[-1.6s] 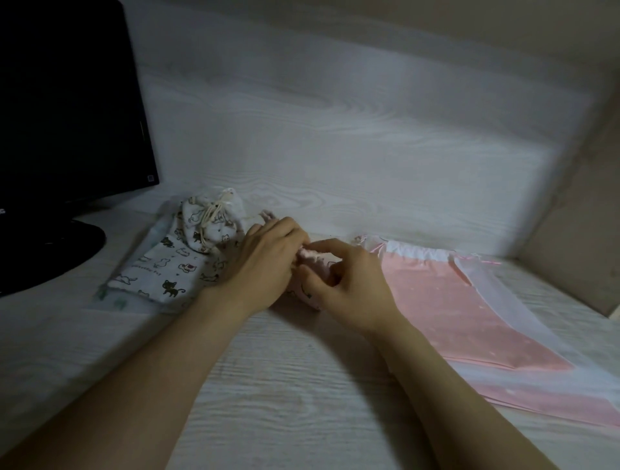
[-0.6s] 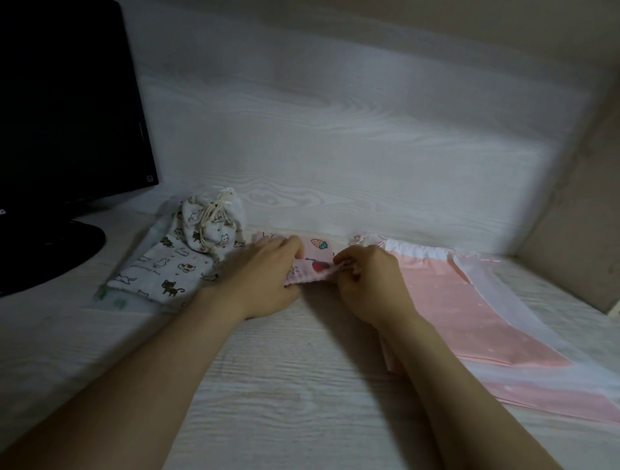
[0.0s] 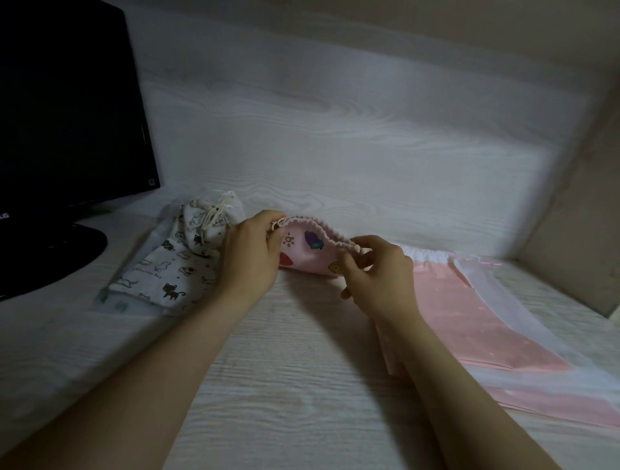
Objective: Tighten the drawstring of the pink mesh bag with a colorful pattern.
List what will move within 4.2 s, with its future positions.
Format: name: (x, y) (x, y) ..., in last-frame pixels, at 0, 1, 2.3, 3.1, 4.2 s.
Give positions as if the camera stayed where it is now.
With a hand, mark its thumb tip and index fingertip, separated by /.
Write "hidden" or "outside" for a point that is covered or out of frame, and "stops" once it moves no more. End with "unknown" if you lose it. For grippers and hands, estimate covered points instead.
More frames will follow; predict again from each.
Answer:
pink strawberry-print drawstring pouch: (309, 249) (300, 259) (296, 263) (309, 267) (307, 273)
left hand: (279, 226)/(283, 213) (237, 213)/(245, 218) (241, 210)/(243, 213) (318, 279)/(330, 268) (319, 275)/(332, 269)
right hand: (349, 250)/(345, 246) (364, 239)/(354, 238) (310, 278)/(333, 309) (326, 276)/(324, 282) (324, 278)/(323, 289)

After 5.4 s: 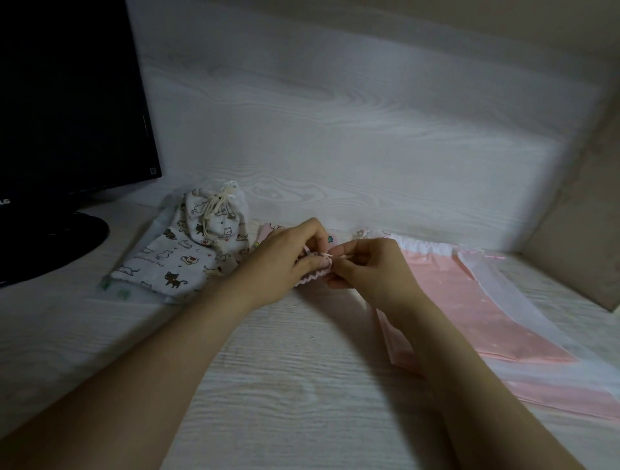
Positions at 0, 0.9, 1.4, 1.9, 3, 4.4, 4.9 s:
pink strawberry-print drawstring pouch: (310, 264) (317, 248) (312, 249) (303, 250) (307, 262) (314, 262) (312, 271)
left hand: (330, 260)/(325, 251) (270, 236)/(261, 246) (275, 226)/(263, 241) (229, 219)/(241, 232) (264, 205)/(260, 226) (299, 235)/(304, 237) (311, 240)/(316, 227)
right hand: (335, 263)/(328, 262) (371, 251)/(361, 253) (367, 255)/(356, 255) (391, 267)/(382, 261) (369, 245)/(355, 236) (342, 260)/(339, 254) (325, 264)/(318, 260)

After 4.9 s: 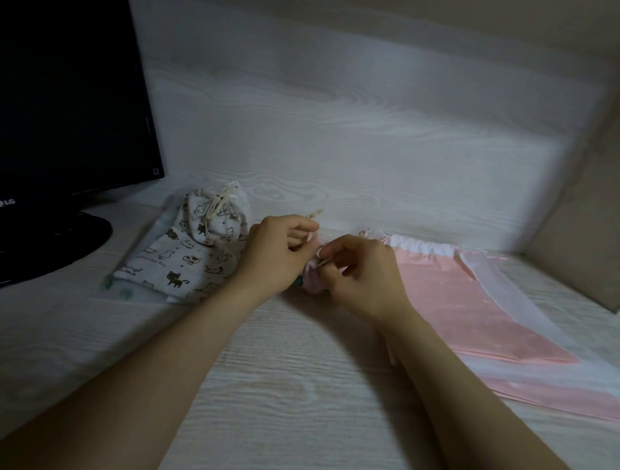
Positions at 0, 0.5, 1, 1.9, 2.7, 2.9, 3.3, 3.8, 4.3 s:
pink strawberry-print drawstring pouch: (313, 271) (322, 282) (324, 282) (322, 280) (307, 284) (309, 284) (309, 288) (315, 278) (326, 278)
left hand: (313, 240)/(318, 227) (314, 263)/(322, 208) (328, 269)/(321, 244) (314, 256)/(317, 263) (319, 256)/(325, 265) (316, 254)/(318, 264) (312, 276)/(318, 263) (308, 257)/(309, 253) (325, 261)/(327, 249)
right hand: (326, 264)/(319, 260) (325, 250)/(322, 271) (338, 248)/(338, 258) (349, 252)/(340, 255) (319, 264)/(321, 240) (316, 264)/(318, 248) (326, 266)/(316, 270) (326, 252)/(320, 266) (336, 245)/(326, 257)

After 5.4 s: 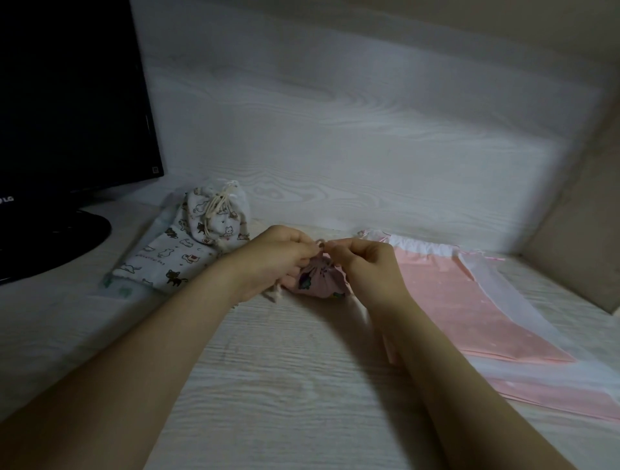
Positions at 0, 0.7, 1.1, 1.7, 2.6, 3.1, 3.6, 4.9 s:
left hand: (317, 249)/(319, 260) (315, 242)/(308, 257) (314, 231)/(312, 243) (312, 226)/(307, 241) (329, 248)/(333, 246) (324, 253)/(327, 255) (318, 277)/(320, 287) (321, 268)/(320, 276)
right hand: (334, 249)/(325, 254) (325, 236)/(348, 259) (326, 244)/(344, 261) (330, 257)/(327, 257) (338, 245)/(337, 251) (341, 256)/(361, 282) (340, 238)/(334, 256) (326, 277)/(317, 272)

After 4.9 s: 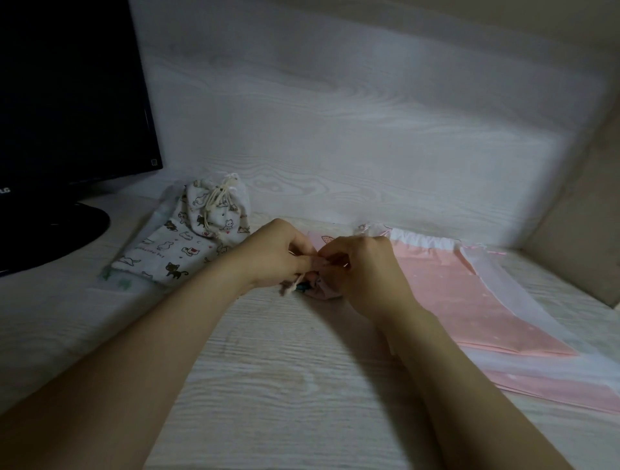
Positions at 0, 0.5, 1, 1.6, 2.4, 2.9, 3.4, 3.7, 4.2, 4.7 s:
pink strawberry-print drawstring pouch: (316, 278) (322, 275) (325, 270) (326, 265) (324, 266) (315, 261) (308, 256) (310, 253) (322, 236) (315, 218)
left hand: (322, 261)/(321, 269) (323, 265)/(325, 266) (324, 246)/(325, 245) (326, 252)/(331, 244) (328, 254)/(320, 251) (307, 221)/(294, 246) (288, 229)/(267, 248) (282, 230)/(260, 247) (307, 235)/(306, 216) (289, 177)/(285, 169)
right hand: (327, 270)/(318, 265) (328, 265)/(322, 265) (331, 259)/(334, 262) (333, 252)/(332, 255) (325, 255)/(325, 252) (328, 251)/(327, 249) (326, 253)/(324, 256) (330, 248)/(332, 253) (356, 211)/(355, 215) (350, 198)/(372, 180)

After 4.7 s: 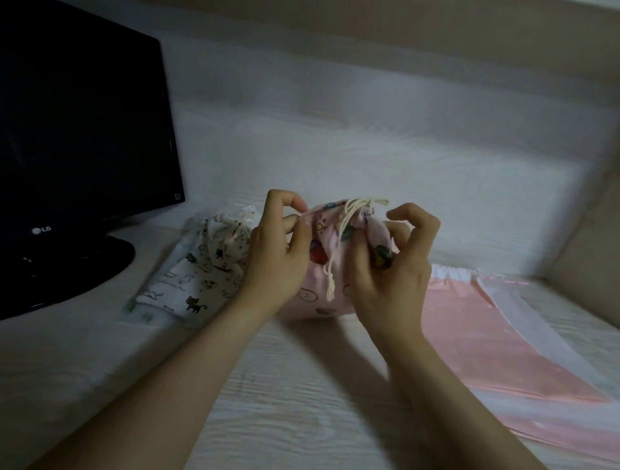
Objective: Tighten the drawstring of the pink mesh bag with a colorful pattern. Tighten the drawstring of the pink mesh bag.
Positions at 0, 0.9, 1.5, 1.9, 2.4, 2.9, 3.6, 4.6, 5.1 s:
pink strawberry-print drawstring pouch: (329, 262) (245, 265) (239, 250) (219, 266) stops
plain pink bag with white gathered top: (477, 339) (477, 339) (477, 339) (477, 339) (478, 331) (347, 251) (345, 265) (329, 267) (325, 273)
left hand: (304, 215)/(300, 209) (243, 242)/(238, 230) (255, 255)/(232, 229) (351, 307)/(349, 303) (374, 334)/(377, 318) (314, 273)/(299, 253) (292, 256)/(307, 249) (271, 236)/(271, 247) (258, 227)/(263, 251)
right hand: (363, 236)/(384, 221) (245, 247)/(250, 212) (280, 251)/(274, 247) (365, 279)/(354, 267) (423, 302)/(417, 291) (403, 275)/(390, 264) (390, 288)/(371, 281) (395, 274)/(378, 277) (409, 284)/(403, 272)

